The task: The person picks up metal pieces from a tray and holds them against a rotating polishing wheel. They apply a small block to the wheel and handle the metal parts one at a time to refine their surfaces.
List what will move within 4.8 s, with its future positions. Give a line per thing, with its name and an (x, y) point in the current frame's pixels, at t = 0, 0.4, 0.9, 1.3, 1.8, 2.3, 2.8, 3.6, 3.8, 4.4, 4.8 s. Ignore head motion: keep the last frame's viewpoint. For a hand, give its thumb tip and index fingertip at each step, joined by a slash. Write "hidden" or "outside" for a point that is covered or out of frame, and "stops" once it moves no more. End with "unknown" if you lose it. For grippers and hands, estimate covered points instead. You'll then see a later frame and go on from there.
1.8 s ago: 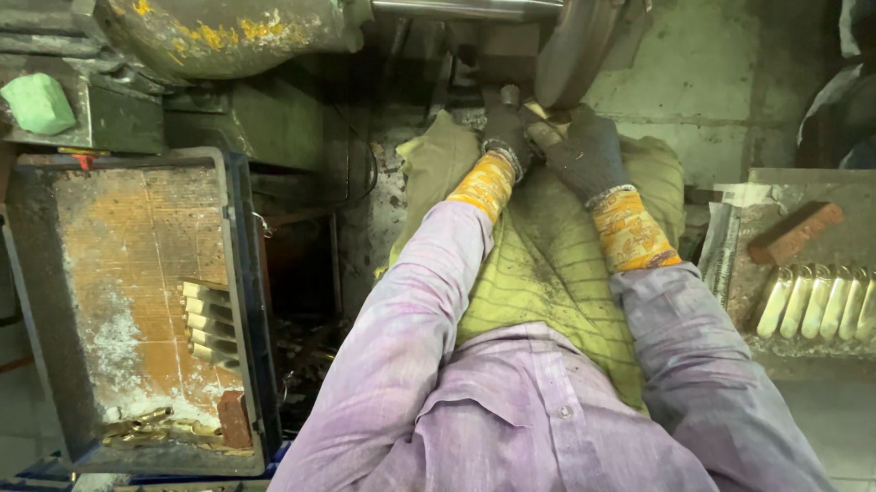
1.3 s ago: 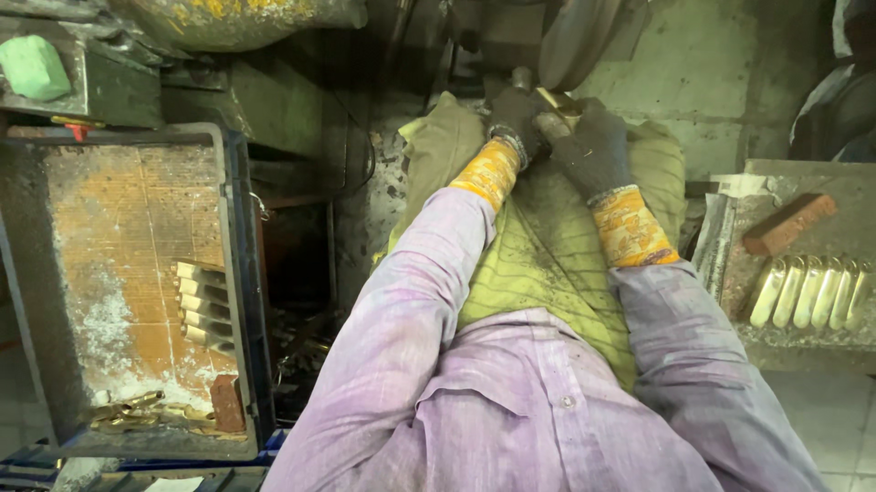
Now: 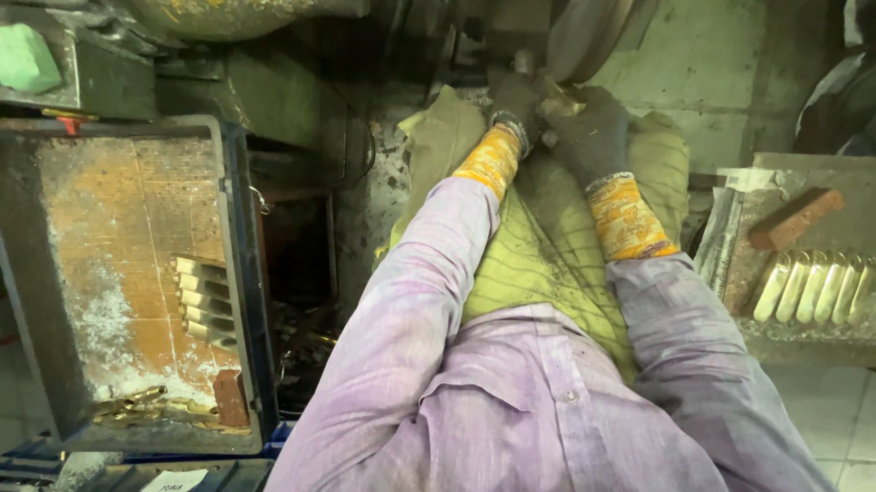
shiny brass lever handle: (564, 97) (568, 95) (574, 97) (566, 99) (576, 101) (578, 106) (577, 101) (578, 100) (577, 96) (566, 130) (591, 157)
left hand: (543, 81)/(535, 74) (533, 119)/(546, 98) (546, 83)/(534, 70) (515, 55)/(537, 77) (553, 76)/(555, 81) (552, 71)/(534, 61) (563, 84)/(554, 86) (536, 55)/(554, 80) (571, 82)/(543, 72) (547, 62)/(549, 96) (584, 65)/(594, 89)
right hand: (549, 107)/(564, 99) (554, 115)/(575, 105) (556, 101)/(566, 98) (545, 98)/(554, 105) (556, 100)/(570, 103) (561, 101)/(570, 100) (559, 93)/(570, 97) (558, 90)/(568, 77) (556, 88)/(563, 77) (538, 169)/(542, 180) (539, 218)/(569, 202)

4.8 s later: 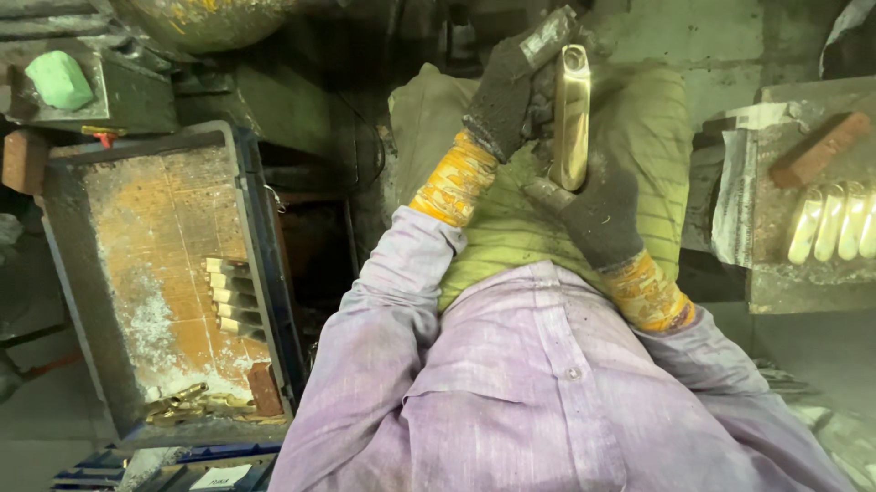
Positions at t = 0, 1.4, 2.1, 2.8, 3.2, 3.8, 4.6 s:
shiny brass lever handle: (572, 118) (566, 125) (566, 99) (552, 67) stops
left hand: (552, 26)/(567, 49) (543, 42)/(566, 50) (528, 35)/(544, 52) (507, 34)/(527, 53) (503, 41)/(526, 55) (522, 32)/(534, 54) (500, 32)/(534, 49)
right hand: (527, 187)/(558, 167) (531, 188)/(567, 159) (546, 133)/(571, 96) (527, 75)/(557, 75) (525, 72)/(546, 72) (535, 78)/(563, 67) (528, 71)/(557, 70)

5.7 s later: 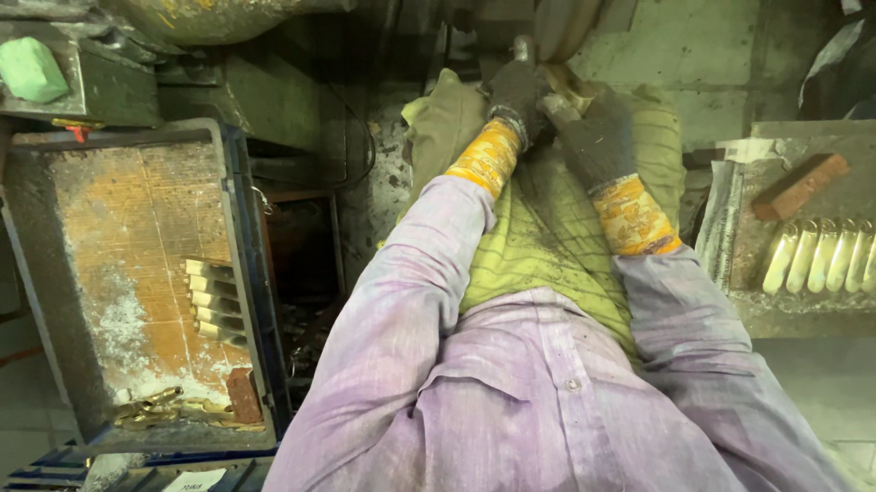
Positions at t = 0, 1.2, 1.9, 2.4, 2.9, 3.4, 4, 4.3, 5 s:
shiny brass lever handle: (571, 94) (561, 89) (573, 98) (573, 95) (569, 89) (567, 86) (578, 117) (596, 139) (610, 148)
left hand: (539, 92)/(538, 87) (555, 77)/(543, 81) (540, 117)/(541, 73) (545, 84)/(539, 86) (551, 61)/(553, 74) (544, 62)/(546, 71) (511, 72)/(530, 98) (524, 108)/(548, 111) (535, 127)/(554, 124)
right hand: (547, 103)/(573, 99) (540, 89)/(567, 96) (551, 101)/(571, 96) (549, 94)/(568, 107) (548, 90)/(576, 94) (545, 86)/(558, 99) (582, 154)/(589, 129) (599, 166)/(616, 122) (612, 169)/(638, 125)

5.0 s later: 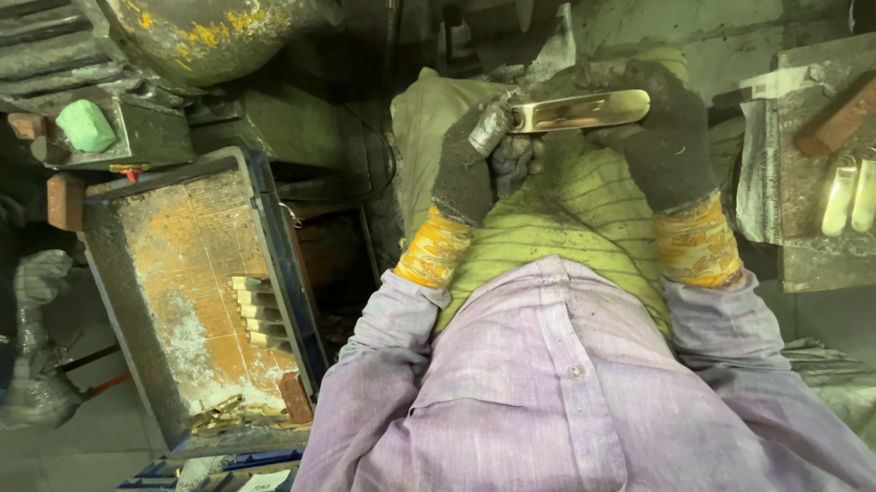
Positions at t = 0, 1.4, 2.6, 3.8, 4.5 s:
shiny brass lever handle: (579, 112) (562, 124) (561, 124) (545, 61) (538, 58)
left hand: (497, 105)/(521, 98) (531, 42)/(557, 40) (524, 46)/(549, 45) (500, 27)/(525, 48) (495, 39)/(511, 42)
right hand: (587, 133)/(603, 83) (525, 191)/(557, 153) (527, 188)/(564, 152) (517, 68)/(546, 63) (510, 66)/(536, 65)

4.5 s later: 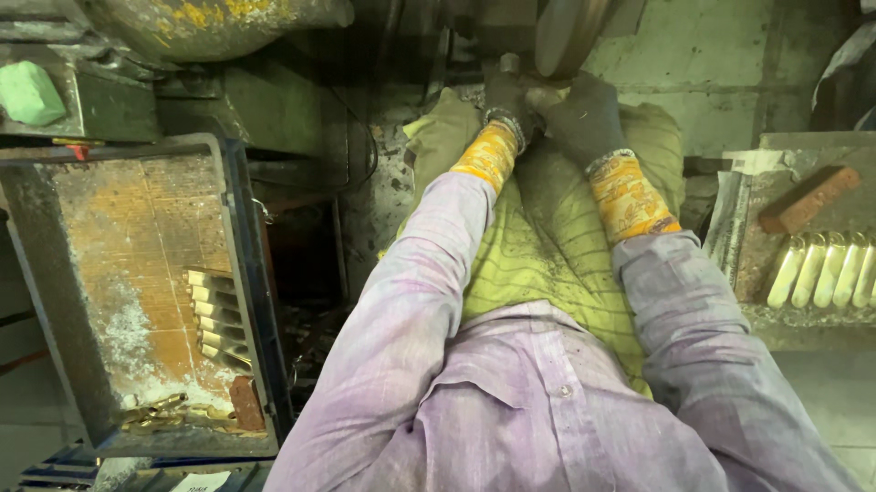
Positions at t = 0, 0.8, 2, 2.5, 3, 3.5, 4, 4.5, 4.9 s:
shiny brass lever handle: (553, 89) (563, 92) (566, 91) (551, 77) (629, 121) (848, 154) (852, 239) (809, 243) (797, 248)
left hand: (510, 61)/(525, 66) (537, 71)/(526, 65) (553, 68)/(558, 73) (491, 31)/(517, 61) (540, 48)/(568, 85) (565, 74)/(523, 121) (537, 70)/(559, 100) (545, 67)/(545, 104) (523, 70)/(543, 98)
right hand: (532, 95)/(555, 97) (542, 93)/(565, 97) (545, 93)/(563, 96) (530, 87)/(541, 94) (586, 124)/(596, 113) (739, 177)/(723, 173) (757, 248)/(762, 254) (731, 248)/(768, 256) (723, 266)/(762, 277)

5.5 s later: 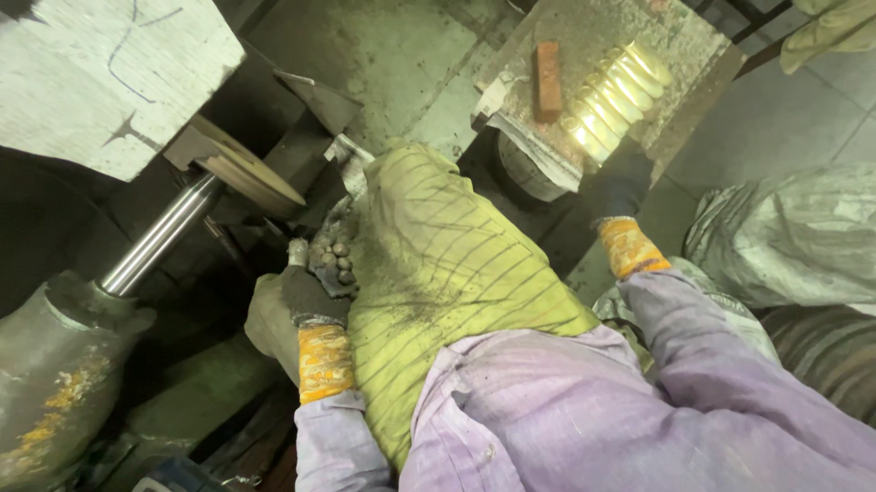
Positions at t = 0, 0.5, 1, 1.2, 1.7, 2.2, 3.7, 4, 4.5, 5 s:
reddish-brown polishing compound bar: (547, 81) (539, 57) (532, 55) (481, 42) (322, 176) (342, 229) (461, 81) (535, 70) (525, 56) (478, 110)
left hand: (298, 239)/(331, 235) (290, 229)/(321, 237) (285, 223)/(316, 231) (287, 222)/(318, 230) (297, 211)/(325, 209) (337, 204)/(336, 193) (294, 224)/(322, 233) (296, 225)/(318, 240) (300, 224)/(330, 241) (292, 227)/(309, 219)
right hand: (589, 155)/(623, 145) (516, 85)/(560, 36) (519, 66)/(557, 41) (478, 65)/(492, 46) (367, 134)/(333, 136) (348, 215)/(338, 200) (466, 58)/(456, 66) (515, 73)/(544, 69) (505, 52)/(529, 37) (337, 248)/(318, 233)

